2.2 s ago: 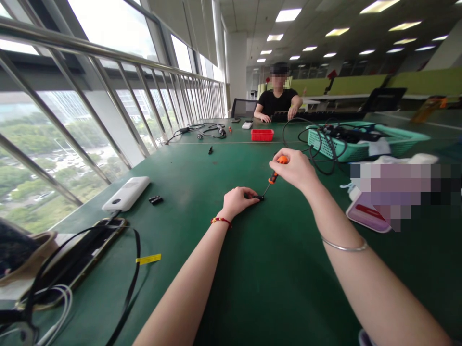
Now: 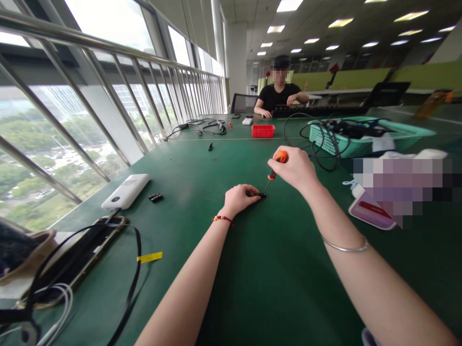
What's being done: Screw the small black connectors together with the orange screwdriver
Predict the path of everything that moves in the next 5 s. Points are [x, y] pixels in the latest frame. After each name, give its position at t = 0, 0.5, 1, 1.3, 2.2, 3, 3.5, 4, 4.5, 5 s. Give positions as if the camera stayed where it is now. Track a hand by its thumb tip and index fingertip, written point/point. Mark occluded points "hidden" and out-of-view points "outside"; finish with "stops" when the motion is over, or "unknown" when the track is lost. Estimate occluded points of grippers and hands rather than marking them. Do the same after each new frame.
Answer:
right hand: [272, 162]/[275, 165] [270, 161]/[274, 166] [269, 163]/[273, 167] [268, 163]/[272, 168] [264, 163]/[271, 163] [264, 165]/[268, 163] [261, 167]/[266, 163] stops

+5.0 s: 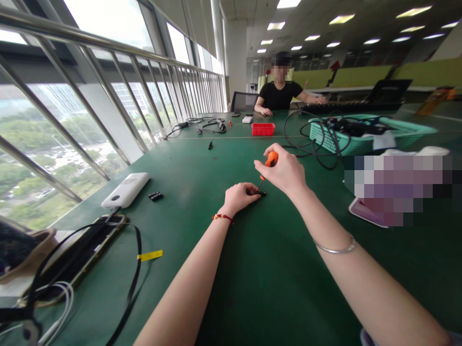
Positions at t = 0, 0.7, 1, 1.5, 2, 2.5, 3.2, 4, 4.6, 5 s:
orange and black screwdriver: [266, 171] [266, 172] [265, 173] [265, 169] [267, 170] [265, 170] [290, 176] [273, 183] [270, 178] [269, 176]
left hand: [259, 196]/[258, 193] [260, 196]/[258, 193] [260, 196]/[258, 193] [259, 196]/[257, 193] [262, 195]/[259, 192] [262, 195]/[260, 193] [260, 193]/[260, 192] [261, 194]/[262, 194] [263, 187]/[262, 188] [263, 184]/[263, 186]
right hand: [257, 163]/[265, 161] [257, 161]/[265, 167] [254, 162]/[264, 161] [258, 160]/[266, 163] [257, 160]/[264, 163] [257, 160]/[263, 163] [283, 172]/[284, 174] [270, 192]/[270, 186] stops

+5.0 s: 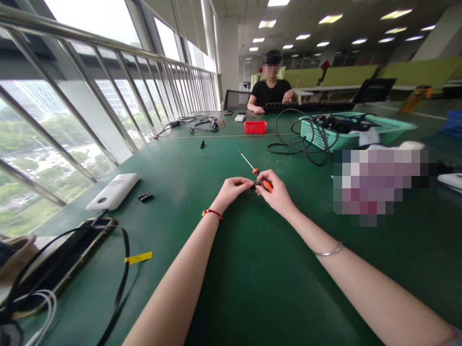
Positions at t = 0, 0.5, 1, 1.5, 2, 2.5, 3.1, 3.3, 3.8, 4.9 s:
orange and black screwdriver: [258, 174] [261, 174] [264, 173] [259, 175] [272, 171] [271, 170] [270, 172] [269, 171] [269, 172] [263, 174]
small black connector: [255, 185] [256, 185] [255, 185] [256, 187] [256, 187] [254, 190] [255, 191] [255, 191] [255, 190] [258, 195]
left hand: [253, 182]/[253, 184] [255, 187]/[253, 186] [255, 185]/[253, 187] [255, 186]/[254, 189] [253, 189]/[253, 189] [254, 192]/[253, 191] [254, 194]/[256, 192] [254, 194]/[256, 192] [254, 195]/[256, 192] [255, 199]/[258, 196]
right hand: [258, 187]/[260, 181] [259, 186]/[262, 181] [258, 185]/[264, 178] [260, 187]/[261, 181] [265, 182]/[269, 172] [267, 163]/[274, 167] [266, 167]/[273, 169] [265, 167]/[272, 169] [265, 168]/[272, 170] [253, 164]/[262, 162]

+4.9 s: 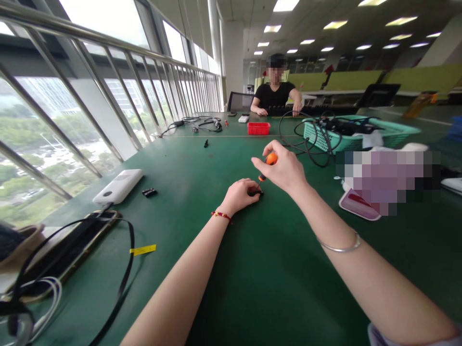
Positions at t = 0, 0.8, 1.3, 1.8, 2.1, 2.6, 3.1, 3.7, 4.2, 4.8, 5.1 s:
orange and black screwdriver: [266, 171] [265, 166] [264, 163] [262, 165] [263, 167] [264, 167] [297, 162] [267, 183] stops
right hand: [256, 160]/[265, 159] [259, 166]/[263, 159] [256, 167]/[262, 160] [254, 168]/[261, 162] [256, 169]/[260, 165] [259, 163]/[263, 166] [292, 167]/[292, 165] [265, 197]/[265, 187] stops

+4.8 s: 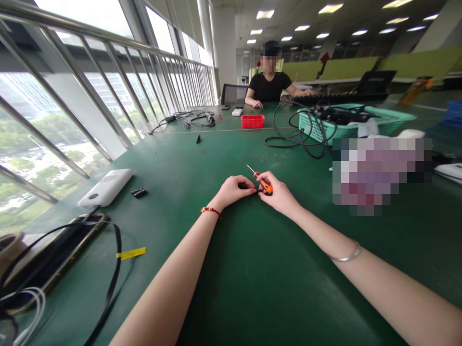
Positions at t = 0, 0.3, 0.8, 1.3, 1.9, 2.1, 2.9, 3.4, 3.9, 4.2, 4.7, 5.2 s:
left hand: [256, 191]/[255, 190] [256, 192]/[255, 190] [255, 191]/[253, 189] [255, 191]/[253, 190] [250, 197]/[250, 196] [251, 198]/[251, 197] stops
right hand: [261, 194]/[259, 183] [261, 194]/[258, 183] [259, 191]/[259, 182] [259, 190]/[258, 181] [263, 191]/[262, 180] [262, 193]/[260, 182] [267, 184]/[267, 176] [266, 184]/[265, 176] [267, 185]/[265, 176] [267, 185]/[266, 177] [260, 193]/[259, 183] [260, 195]/[259, 184]

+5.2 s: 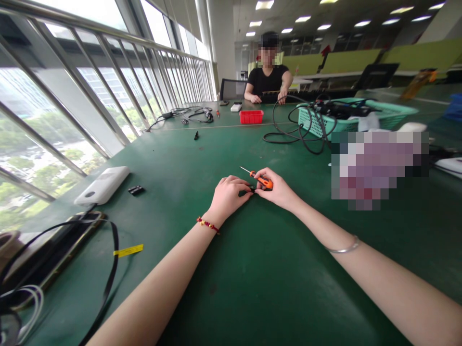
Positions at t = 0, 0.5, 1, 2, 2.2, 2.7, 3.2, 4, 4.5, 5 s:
small black connector: [253, 189] [253, 190] [253, 190] [253, 192] [251, 191] [180, 202] stops
left hand: [251, 193]/[251, 195] [252, 194]/[251, 196] [252, 195]/[252, 195] [250, 194]/[251, 195] [247, 194]/[248, 195] [181, 204]/[179, 206] [171, 199]/[167, 201] [174, 200]/[170, 203] stops

